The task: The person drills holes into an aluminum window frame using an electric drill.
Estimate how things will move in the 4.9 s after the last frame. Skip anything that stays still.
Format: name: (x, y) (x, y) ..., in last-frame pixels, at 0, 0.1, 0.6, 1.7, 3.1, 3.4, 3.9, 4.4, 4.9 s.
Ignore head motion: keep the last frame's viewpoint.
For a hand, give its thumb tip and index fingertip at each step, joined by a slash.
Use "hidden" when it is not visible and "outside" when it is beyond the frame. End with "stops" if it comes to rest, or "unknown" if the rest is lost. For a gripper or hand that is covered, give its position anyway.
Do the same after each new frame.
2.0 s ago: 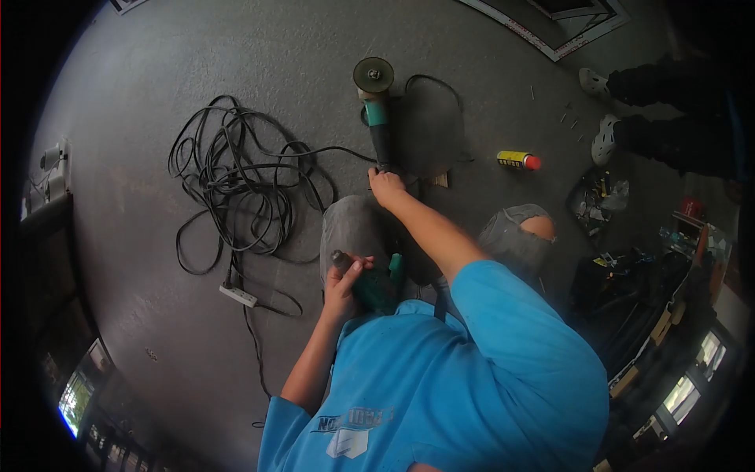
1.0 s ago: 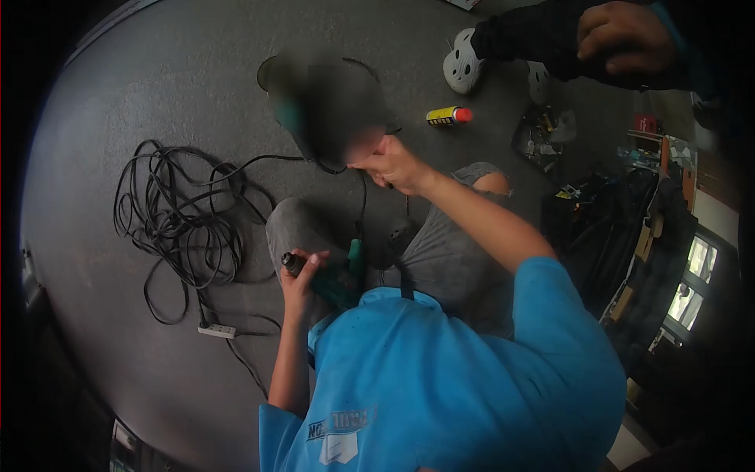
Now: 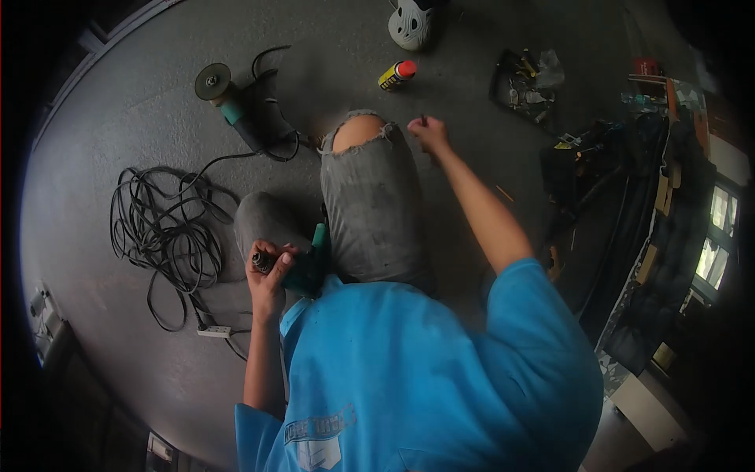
green electric drill: (301, 270) (303, 274) (305, 272) (289, 286) (282, 289) (287, 287) (286, 288) (295, 286) (282, 288)
black T-handle chuck key: (427, 137) (425, 140) (418, 153) (266, 234) (306, 260) (288, 244) (271, 260) (289, 237) (273, 253)
thin twist drill bit: (379, 154) (384, 147) (410, 116) (245, 258) (245, 248) (246, 242) (244, 242) (253, 245) (235, 249)
left hand: (285, 255)/(280, 258) (286, 265)/(280, 265) (298, 259)/(281, 249) (286, 273)/(281, 260) (270, 272)/(271, 259) (278, 269)/(272, 256) (274, 266)/(270, 258) (284, 266)/(282, 251) (263, 270)/(264, 254)
right hand: (411, 125)/(415, 127) (378, 171)/(382, 170) (407, 124)/(407, 122) (260, 249)/(258, 246) (298, 267)/(290, 238) (286, 255)/(272, 226) (279, 258)/(261, 258) (281, 241)/(275, 230) (276, 263)/(264, 248)

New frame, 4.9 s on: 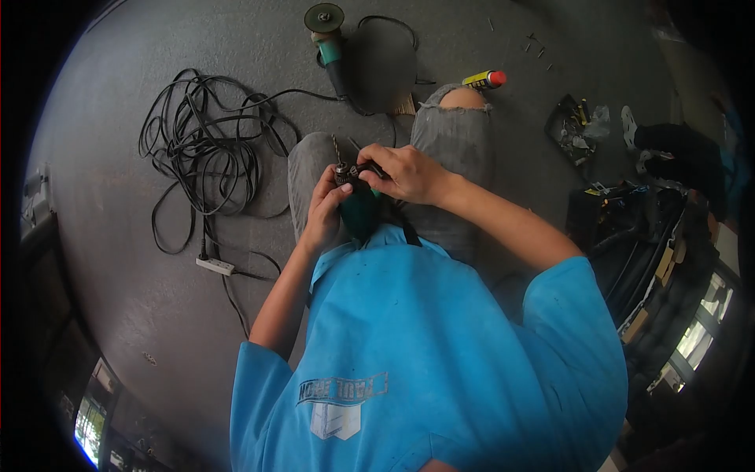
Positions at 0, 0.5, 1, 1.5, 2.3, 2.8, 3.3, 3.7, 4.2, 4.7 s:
green electric drill: (359, 210) (360, 210) (363, 211) (349, 207) (346, 216) (336, 220) (352, 213) (359, 213) (373, 221) (364, 219)
black T-handle chuck key: (370, 169) (378, 170) (384, 183) (355, 174) (342, 171) (318, 165) (346, 151) (328, 140) (371, 157) (359, 164)
thin twist drill bit: (336, 149) (339, 149) (351, 149) (320, 149) (303, 153) (293, 156) (317, 145) (320, 150) (342, 162) (329, 157)
left hand: (348, 184)/(353, 170) (348, 183)/(350, 176) (358, 183)/(358, 178) (335, 168)/(340, 170) (313, 177)/(332, 177) (291, 175)/(328, 170) (308, 166)/(342, 166) (320, 176)/(337, 161) (375, 198)/(374, 194) (358, 191)/(362, 179)
right hand: (367, 180)/(364, 161) (373, 152)/(372, 155) (367, 156)/(368, 159) (353, 210)/(345, 164) (324, 190)/(334, 174) (309, 174)/(310, 155) (321, 164)/(343, 141) (313, 166)/(340, 149) (378, 172)/(376, 166) (364, 181)/(363, 164)

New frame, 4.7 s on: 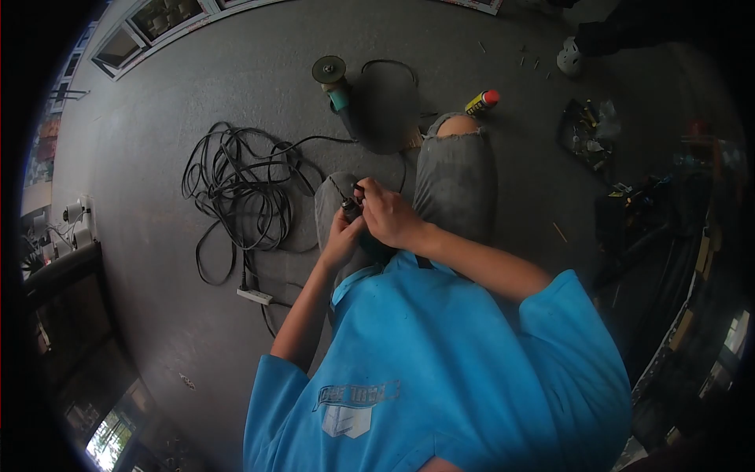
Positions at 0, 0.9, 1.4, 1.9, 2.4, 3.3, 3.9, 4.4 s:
green electric drill: (373, 241) (405, 254) (405, 260) (404, 254) (375, 236) hidden hidden hidden
black T-handle chuck key: (359, 191) (395, 186) (387, 196) (382, 192) (500, 86) hidden hidden hidden
thin twist drill bit: (337, 189) hidden hidden hidden (314, 192) hidden hidden hidden
left hand: (365, 216)/(368, 205) (411, 233)/(401, 227) (412, 241)/(403, 236) (406, 233)/(400, 227) (369, 236)/(375, 221) unknown
right hand: (363, 205)/(361, 190) (382, 218)/(394, 197) (382, 231)/(395, 206) (379, 232)/(389, 205) (506, 86)/(505, 93) unknown

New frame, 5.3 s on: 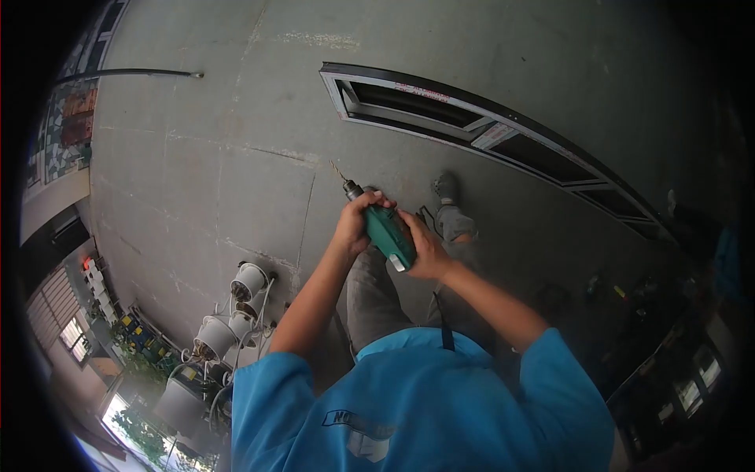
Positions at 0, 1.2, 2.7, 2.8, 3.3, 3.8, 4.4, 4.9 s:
green electric drill: (387, 232) (404, 160) (386, 121) (386, 122) (384, 123) (383, 119) stops
thin twist drill bit: (339, 171) (370, 114) (357, 105) (355, 107) (355, 108) (357, 107) hidden hidden
left hand: (375, 194)/(379, 196) (397, 122)/(394, 135) (318, 79)/(321, 71) (316, 80)/(321, 71) (319, 79)/(323, 73) (316, 80)/(319, 74) (328, 77)/(323, 73) (324, 79)/(324, 73)
right hand: (395, 260)/(403, 209) (407, 189)/(418, 148) (389, 121)/(379, 122) (389, 122)/(378, 123) (388, 124)/(376, 124) (387, 122)/(376, 123) (384, 119)/(382, 119) (384, 119)/(383, 119)

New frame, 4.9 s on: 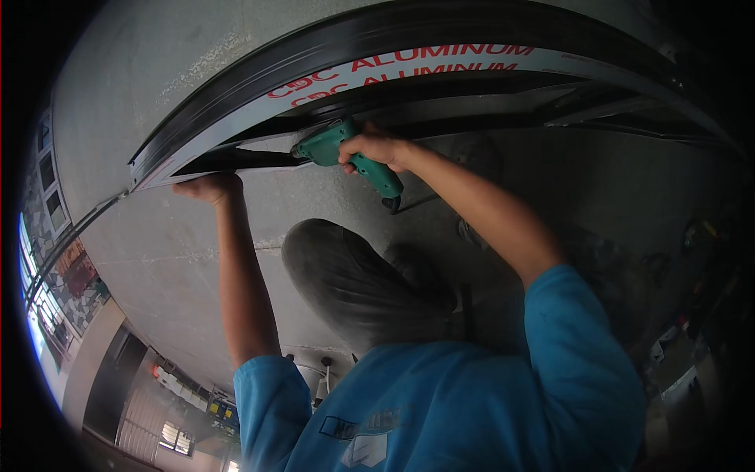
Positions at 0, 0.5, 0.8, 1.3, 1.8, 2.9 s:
right hand: (340, 158)/(339, 157) (342, 153)/(338, 155) (354, 143)/(336, 154) (360, 146)/(336, 158) (358, 146)/(336, 159) (352, 152)/(335, 164)

